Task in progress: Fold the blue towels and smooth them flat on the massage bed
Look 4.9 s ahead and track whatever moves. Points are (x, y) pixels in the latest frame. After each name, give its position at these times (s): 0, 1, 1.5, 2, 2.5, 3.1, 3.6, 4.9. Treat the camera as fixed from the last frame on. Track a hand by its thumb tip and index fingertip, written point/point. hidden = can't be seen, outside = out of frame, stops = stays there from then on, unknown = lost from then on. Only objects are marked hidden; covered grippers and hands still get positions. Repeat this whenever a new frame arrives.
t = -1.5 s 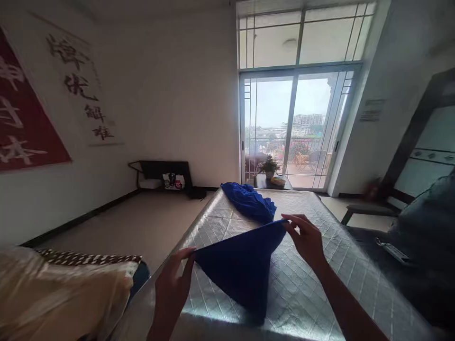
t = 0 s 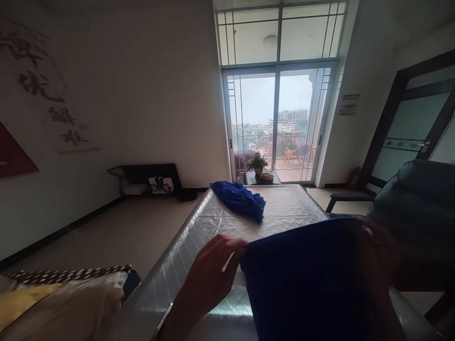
blue square towel: (309, 289) (287, 272) (272, 237) (257, 260) (258, 257) (255, 273) (258, 218) (252, 256)
left hand: (240, 251)/(248, 246) (251, 264)/(252, 264) (241, 259)/(246, 256) (218, 280)/(221, 281) (219, 276)/(220, 271) (205, 252)/(207, 244) (218, 195)/(218, 194) (211, 287)/(217, 282)
right hand: (349, 222)/(355, 219) (318, 218)/(322, 216) (256, 196)/(254, 192) (301, 294)/(299, 293) (301, 294)/(298, 293) (328, 267)/(325, 257) (308, 196)/(308, 196) (297, 284)/(297, 294)

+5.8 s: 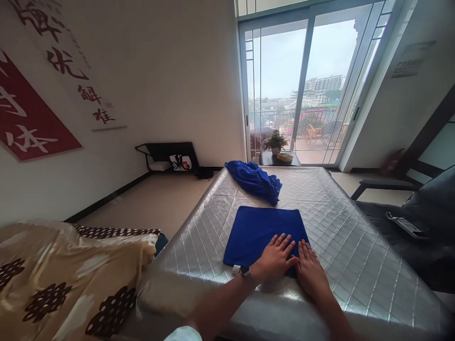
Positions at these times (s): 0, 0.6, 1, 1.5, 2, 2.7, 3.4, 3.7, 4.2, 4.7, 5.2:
left hand: (297, 261)/(295, 243) (239, 254)/(231, 238) (241, 249)/(232, 236) (291, 243)/(285, 229) (247, 238)/(238, 226) (256, 232)/(247, 221) (261, 216)/(257, 209) (247, 216)/(242, 208) (250, 213)/(243, 206) (293, 220)/(290, 212) (251, 212)/(246, 206)
right hand: (294, 258)/(298, 245) (291, 261)/(299, 247) (291, 238)/(296, 228) (292, 237)/(296, 227) (291, 236)/(295, 226) (287, 220)/(292, 213) (288, 220)/(292, 213) (288, 218)/(292, 212) (287, 217)/(292, 210) (292, 221)/(292, 211) (288, 218)/(292, 211)

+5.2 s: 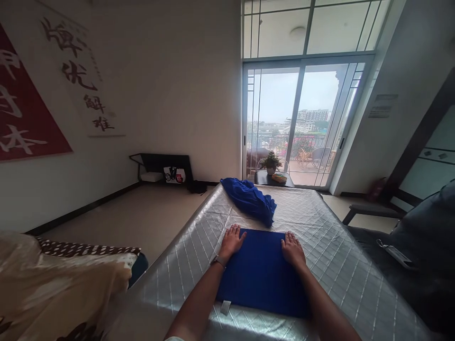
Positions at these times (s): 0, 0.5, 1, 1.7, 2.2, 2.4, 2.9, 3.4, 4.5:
blue square towel: (264, 269) (261, 268) (259, 264) (255, 267) (247, 288) (273, 337) (261, 308) (264, 273) (263, 269)
left hand: (245, 233)/(240, 226) (236, 227)/(238, 226) (233, 229)/(236, 228) (234, 221)/(234, 219) (208, 232)/(206, 226) (194, 256)/(191, 252) (226, 233)/(225, 230) (236, 227)/(238, 226) (272, 241)/(266, 232)
right hand: (283, 241)/(287, 233) (291, 234)/(292, 233) (291, 233)/(295, 236) (311, 231)/(313, 231) unknown

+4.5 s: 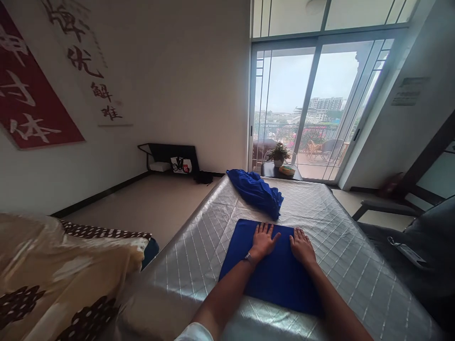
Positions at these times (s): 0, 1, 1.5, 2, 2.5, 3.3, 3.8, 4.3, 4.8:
left hand: (279, 234)/(272, 225) (290, 242)/(284, 231) (252, 238)/(246, 227) (254, 238)/(245, 226) (271, 259)/(265, 243) (283, 280)/(277, 256) (268, 280)/(264, 259) (243, 281)/(236, 257) (246, 281)/(237, 258)
right hand: (291, 237)/(295, 229) (292, 242)/(296, 233) (292, 241)/(295, 232) (293, 257)/(298, 245) (294, 257)/(298, 245) (297, 286)/(299, 268) (295, 285)/(298, 267) (296, 287)/(299, 269) (293, 264)/(297, 251)

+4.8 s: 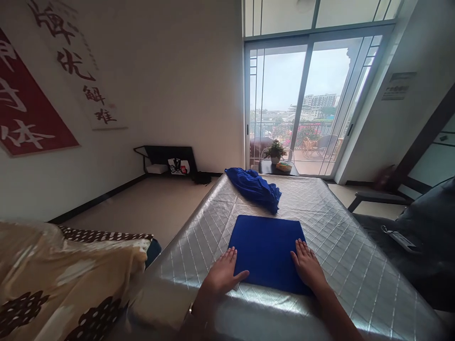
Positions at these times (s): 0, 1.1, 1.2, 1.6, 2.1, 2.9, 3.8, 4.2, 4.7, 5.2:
left hand: (249, 270)/(239, 250) (244, 257)/(235, 241) (244, 258)/(236, 241) (251, 247)/(240, 236) (286, 241)/(279, 229) (245, 230)/(237, 223) (288, 241)/(285, 228) (286, 229)/(280, 221) (252, 222)/(245, 214) (256, 219)/(246, 212)
right hand: (292, 253)/(296, 242) (295, 255)/(296, 243) (294, 252)/(296, 240) (291, 240)/(293, 230) (292, 240)/(293, 230) (291, 231)/(293, 223) stops

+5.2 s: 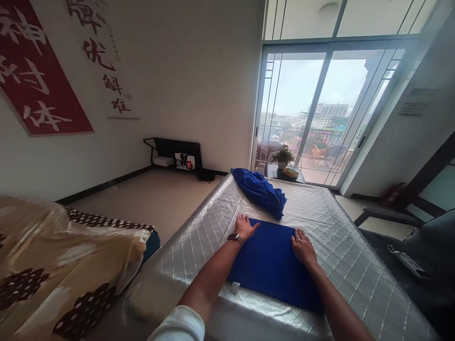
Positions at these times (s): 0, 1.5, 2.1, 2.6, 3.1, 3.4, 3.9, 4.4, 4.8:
left hand: (260, 224)/(250, 216) (273, 230)/(265, 221) (255, 237)/(246, 227) (250, 233)/(240, 225) (297, 273)/(290, 254) (253, 268)/(246, 249) (249, 267)/(243, 250) (289, 300)/(288, 273) (246, 280)/(243, 257)
right hand: (293, 238)/(296, 230) (294, 250)/(298, 240) (295, 249)/(298, 239) (296, 269)/(299, 255) (297, 272)/(298, 257) (296, 270)/(299, 256) (299, 296)/(303, 277) (303, 297)/(302, 278) (301, 298)/(303, 278)

